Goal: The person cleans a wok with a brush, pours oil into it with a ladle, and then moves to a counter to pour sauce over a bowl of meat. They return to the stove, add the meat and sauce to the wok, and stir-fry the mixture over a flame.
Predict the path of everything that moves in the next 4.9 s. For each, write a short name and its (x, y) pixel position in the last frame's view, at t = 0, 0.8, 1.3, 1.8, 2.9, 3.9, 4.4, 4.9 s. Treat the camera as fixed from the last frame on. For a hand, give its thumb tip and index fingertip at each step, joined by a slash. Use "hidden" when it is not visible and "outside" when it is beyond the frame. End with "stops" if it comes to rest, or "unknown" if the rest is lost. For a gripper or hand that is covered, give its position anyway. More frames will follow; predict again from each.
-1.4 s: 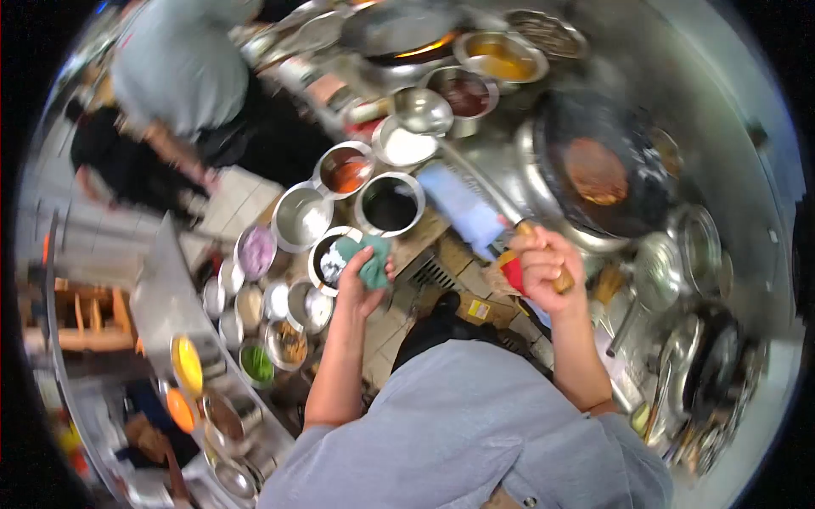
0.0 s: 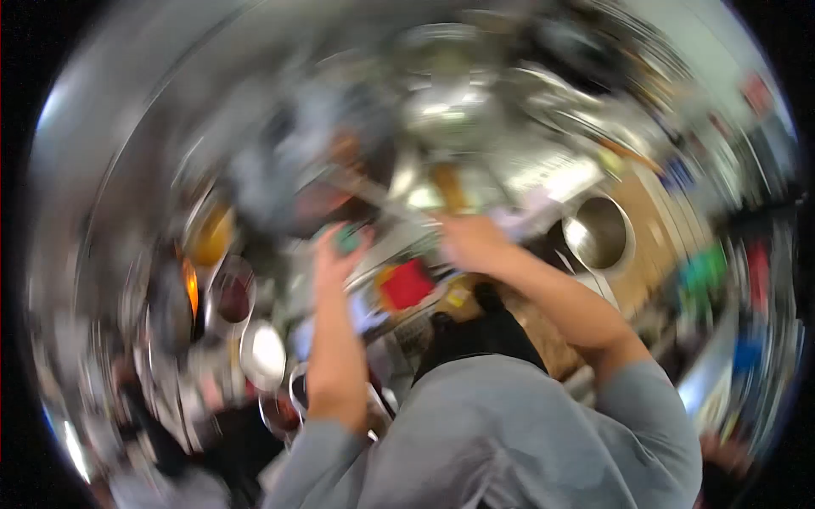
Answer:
long metal ladle with wooden handle: (382, 201) (358, 202) (373, 223) (388, 241) (367, 215) (365, 224) (382, 214) (328, 207)
green cloth: (346, 238) (376, 296) (352, 252) (344, 234) (357, 255) (364, 276) (357, 269) (342, 292)
large black wok: (318, 165) (341, 215) (324, 179) (318, 165) (328, 181) (352, 187) (324, 180) (324, 193)
sauced meat pieces: hidden (300, 249) (286, 255) (257, 240) hidden (251, 274) (209, 284) (154, 263)
left hand: (342, 222)/(348, 224) (369, 272)/(372, 272) (346, 237)/(358, 240) (346, 222)/(350, 225) (355, 241)/(361, 244) (366, 258)/(369, 260) (360, 260)/(353, 258) (342, 276)/(342, 277)
right hand: (450, 245)/(429, 217) (439, 228)/(413, 205) (459, 237)/(430, 218) (489, 277)/(461, 246) (458, 241)/(429, 219) (398, 208)/(399, 215) (440, 215)/(440, 210) (422, 231)/(396, 231)

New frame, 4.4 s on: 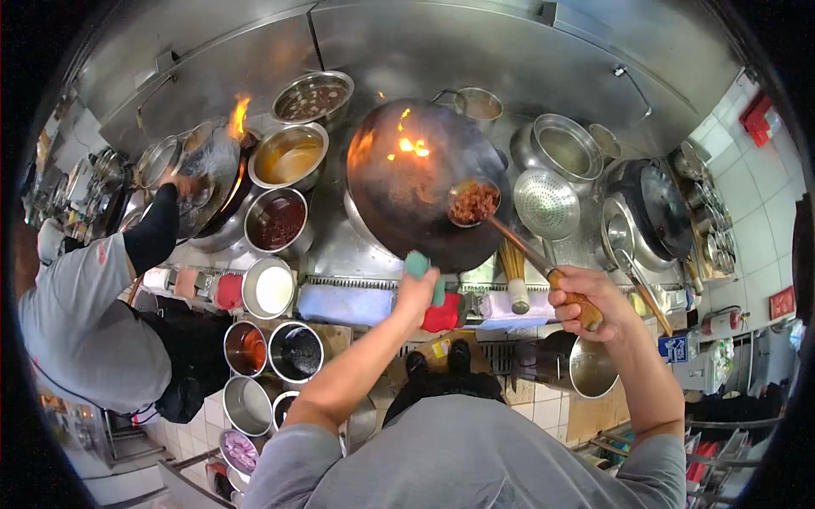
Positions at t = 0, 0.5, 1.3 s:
long metal ladle with wooden handle: (522, 247) (485, 214) (488, 319)
green cloth: (424, 274) (401, 283) (400, 285)
large black wok: (428, 185) (419, 193) (443, 207)
sauced meat pieces: (472, 202) (429, 145) (479, 251)
left hand: (434, 269)/(425, 263) (411, 271)/(408, 272) (414, 278)/(409, 277)
right hand: (565, 274)/(562, 271) (548, 277)/(524, 266) (496, 372)/(491, 363)

